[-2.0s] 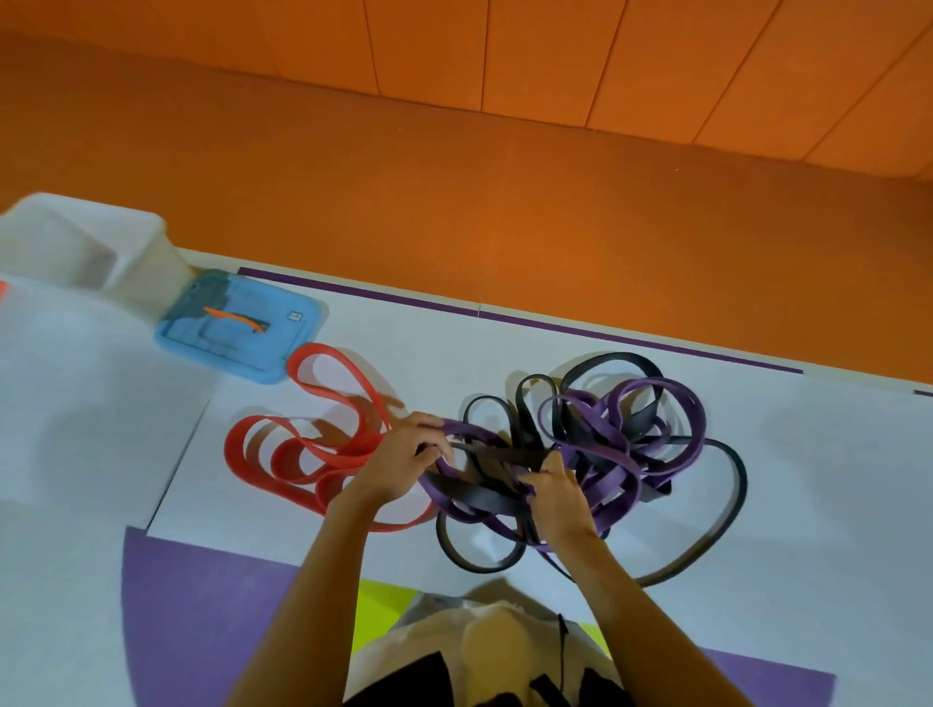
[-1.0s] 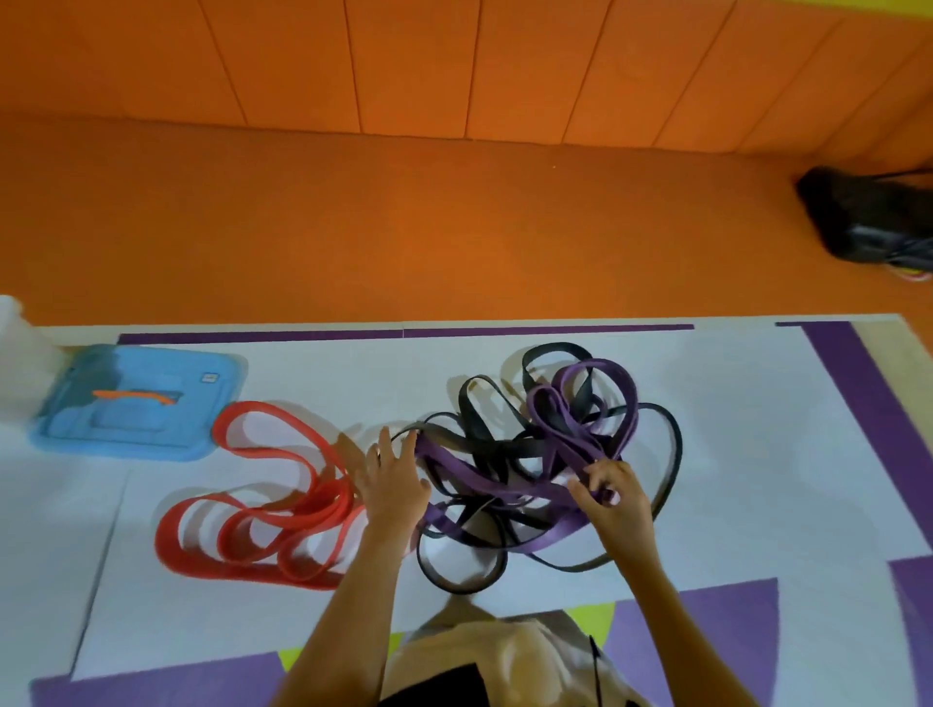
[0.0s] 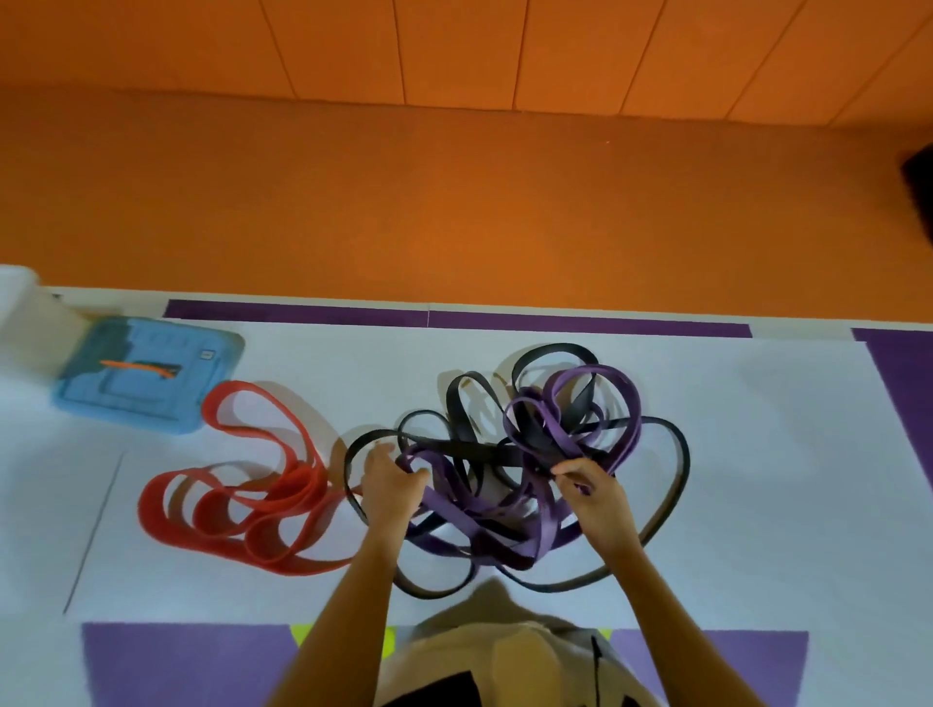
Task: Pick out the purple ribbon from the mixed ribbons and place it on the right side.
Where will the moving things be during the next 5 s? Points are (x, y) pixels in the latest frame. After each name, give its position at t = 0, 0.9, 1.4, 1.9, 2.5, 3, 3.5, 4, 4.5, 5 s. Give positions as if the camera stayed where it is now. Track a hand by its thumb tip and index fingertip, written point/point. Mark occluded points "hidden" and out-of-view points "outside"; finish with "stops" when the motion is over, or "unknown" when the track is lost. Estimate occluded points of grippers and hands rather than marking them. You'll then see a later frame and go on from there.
purple ribbon: (528, 469) (526, 468) (515, 480) (521, 469) (525, 464) (526, 479) (549, 465) (580, 446) (589, 446) (595, 451)
black ribbon: (488, 464) (481, 483) (462, 484) (456, 470) (461, 464) (469, 466) (472, 465) (478, 478) (482, 479) (490, 487)
left hand: (422, 474)/(401, 451) (427, 497)/(449, 476) (371, 493)/(383, 488) (376, 439)/(397, 438) (386, 475)/(403, 434) (403, 473)/(422, 439) (398, 450)/(385, 438) (421, 487)/(412, 461) (498, 517)/(485, 484) (578, 450)/(560, 437)
right hand: (562, 480)/(556, 478) (489, 508)/(485, 495) (526, 514)/(519, 505) (433, 576)/(443, 516) (461, 555)/(466, 521) (497, 564)/(494, 554) (601, 480)/(595, 475) (630, 457)/(628, 445) (611, 462)/(632, 439) (567, 492)/(567, 450)

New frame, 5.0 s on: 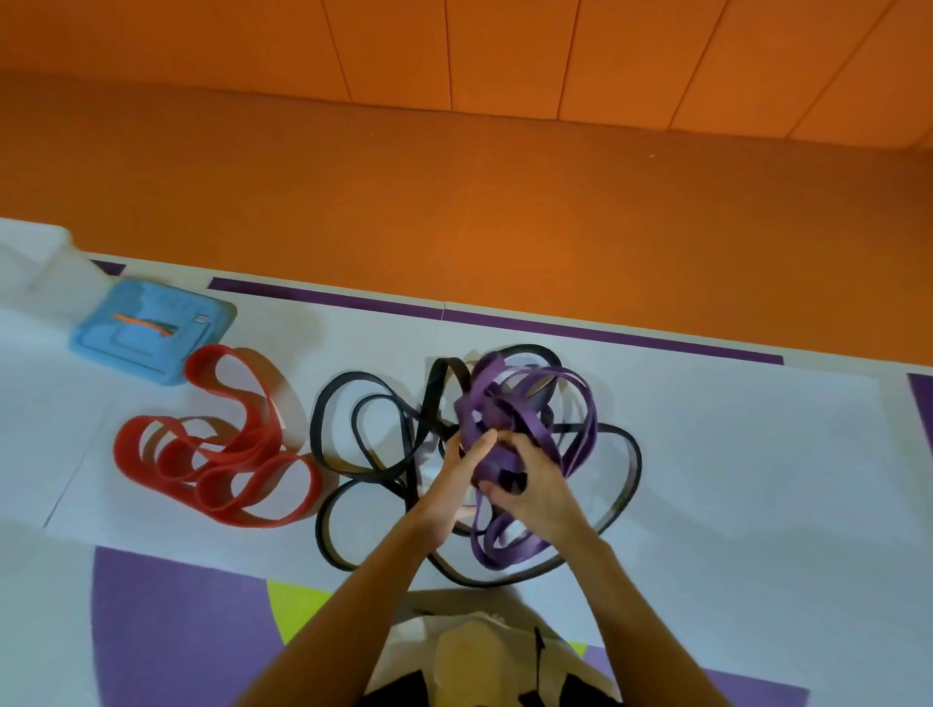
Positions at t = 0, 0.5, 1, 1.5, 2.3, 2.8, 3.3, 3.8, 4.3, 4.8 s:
purple ribbon: (518, 445) (498, 456) (488, 458) (497, 457) (497, 457) (492, 452) (493, 450) (505, 455) (506, 448) (505, 456)
left hand: (495, 440)/(488, 427) (449, 470)/(406, 429) (439, 473)/(416, 437) (467, 489)/(468, 471) (522, 509)/(514, 510) (495, 528)/(494, 521) (468, 501)/(465, 495) (460, 496)/(460, 485) (477, 513)/(466, 497) (481, 513)/(469, 497)
right hand: (483, 481)/(492, 440) (579, 482)/(586, 476) (552, 454)/(556, 456) (565, 483)/(574, 473) (529, 513)/(533, 506) (557, 466)/(558, 462) (545, 448)/(557, 454) (558, 475)/(573, 455) (525, 530)/(504, 500) (563, 471)/(562, 467)

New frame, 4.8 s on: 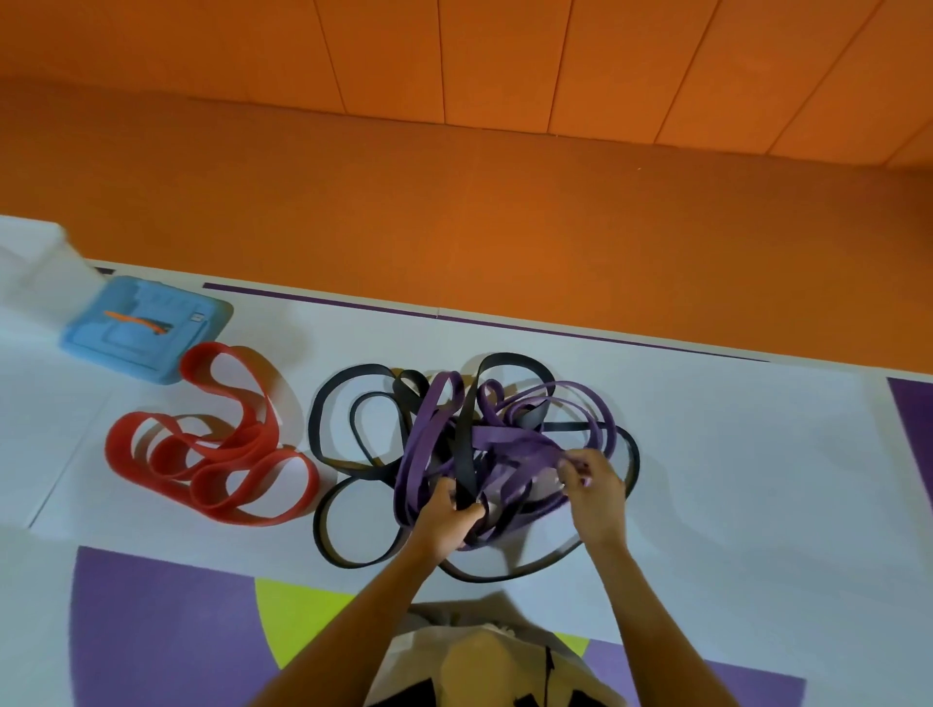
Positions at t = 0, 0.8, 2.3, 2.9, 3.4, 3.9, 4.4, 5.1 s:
purple ribbon: (506, 449) (506, 444) (532, 457) (536, 457) (527, 458) (517, 455) (532, 443) (529, 456)
black ribbon: (430, 466) (424, 475) (425, 469) (423, 459) (425, 471) (419, 466) (407, 473) (398, 475)
left hand: (483, 506)/(470, 492) (452, 480)/(440, 459) (476, 524)/(457, 463) (455, 532)/(452, 447) (440, 531)/(428, 451) (429, 524)/(416, 444) (404, 484)/(376, 418) (399, 534)/(371, 459)
right hand: (564, 463)/(563, 459) (550, 439)/(561, 419) (535, 498)/(528, 488) (618, 455)/(620, 470) (592, 465)/(591, 447) (588, 456)/(588, 436) (466, 480)/(449, 468) (418, 503)/(422, 474)

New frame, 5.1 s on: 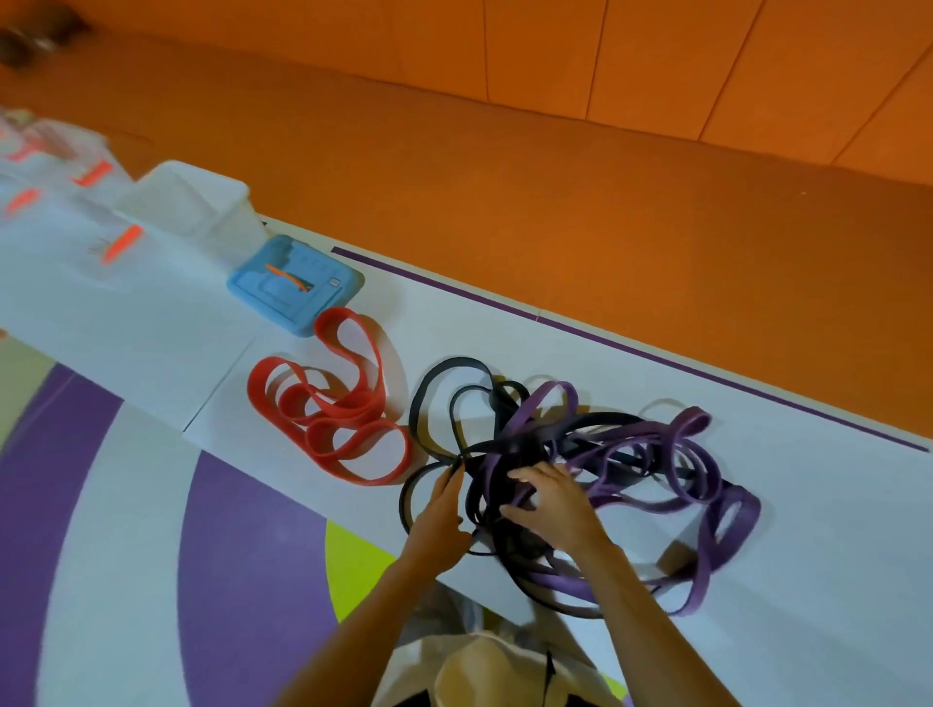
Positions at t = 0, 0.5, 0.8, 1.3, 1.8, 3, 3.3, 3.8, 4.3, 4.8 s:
purple ribbon: (627, 493) (627, 487) (644, 487) (670, 507) (669, 496) (704, 510) (705, 505) (715, 515) (699, 509) (704, 500)
black ribbon: (488, 474) (492, 475) (498, 477) (503, 475) (510, 478) stops
left hand: (479, 531)/(467, 452) (470, 502)/(458, 434) (496, 499)/(495, 443) (512, 508)/(497, 452) (515, 513)/(489, 440) (496, 549)/(495, 460) (511, 550)/(517, 453) (503, 558)/(516, 458) (498, 558)/(485, 460) (517, 552)/(515, 451)
right hand: (504, 507)/(511, 479) (572, 489)/(569, 480) (719, 489)/(710, 475) (772, 527)/(749, 527) (617, 490)/(623, 458) (579, 526)/(580, 524) (612, 485)/(617, 473) (615, 532)/(598, 527) (538, 538)/(545, 519) (596, 456)/(614, 470)

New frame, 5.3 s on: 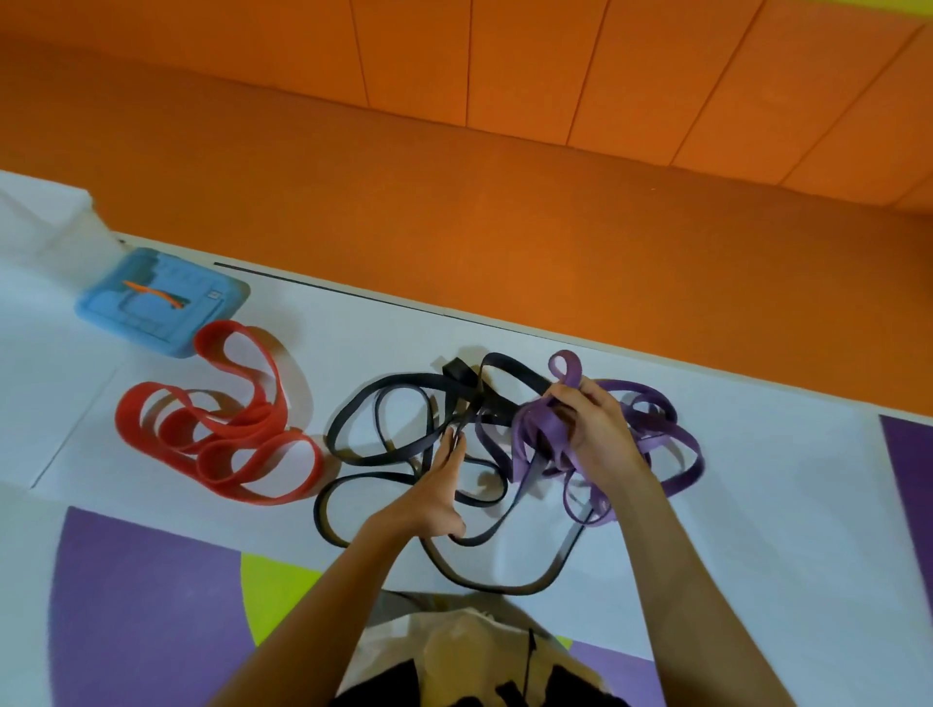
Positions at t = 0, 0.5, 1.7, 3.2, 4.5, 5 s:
purple ribbon: (601, 434) (597, 446) (544, 436) (622, 463) (609, 448) (596, 440)
left hand: (457, 526)/(461, 427) (522, 483)/(508, 455) (397, 405)/(405, 381) (607, 402)/(586, 372) (426, 450)/(420, 387) (402, 394)/(399, 344)
right hand: (550, 390)/(550, 399) (519, 441)/(507, 429) (547, 451)/(547, 439) (602, 432)/(598, 417) (522, 489)/(528, 464) (525, 473)/(533, 501)

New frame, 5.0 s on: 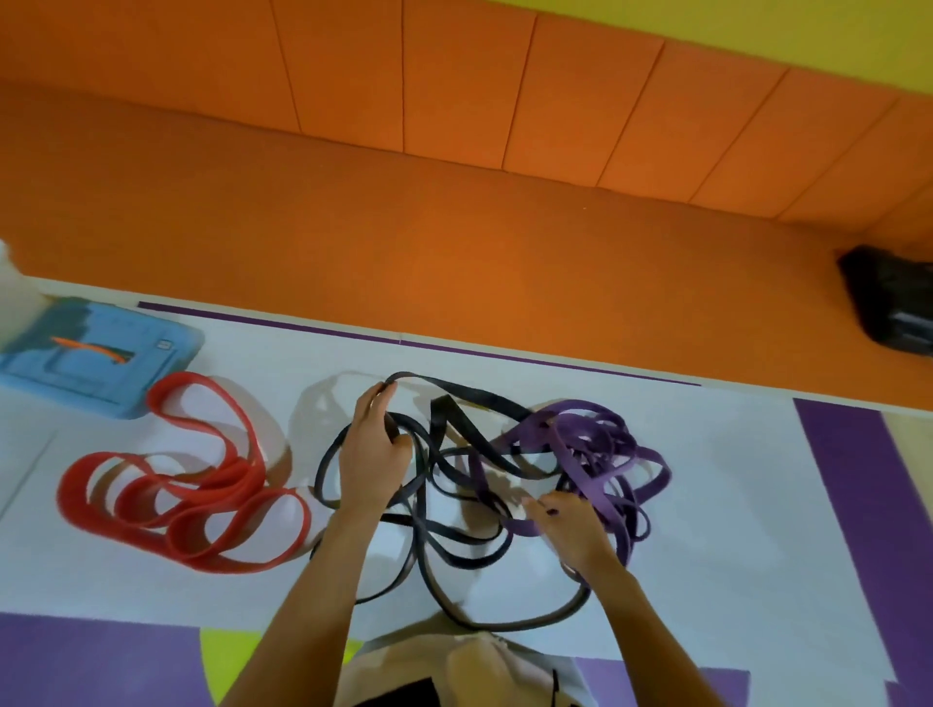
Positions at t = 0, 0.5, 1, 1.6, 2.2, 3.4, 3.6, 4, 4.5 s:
purple ribbon: (590, 459) (586, 463) (593, 463) (604, 468) (598, 474) (590, 470) (590, 473) (580, 485) (589, 472)
left hand: (398, 436)/(390, 385) (358, 462)/(362, 407) (433, 440)/(437, 419) (461, 451)/(477, 433) (422, 465)/(442, 421) (453, 455)/(463, 439) (437, 429)/(441, 425) (364, 404)/(362, 381) (382, 439)/(380, 422)
right hand: (526, 500)/(539, 528) (567, 474)/(556, 483) (534, 469)/(538, 441) (571, 470)/(573, 454) (556, 497)/(545, 481) (631, 481)/(634, 475) (641, 484)/(658, 483) (621, 484)/(627, 476) (537, 479)/(530, 461)

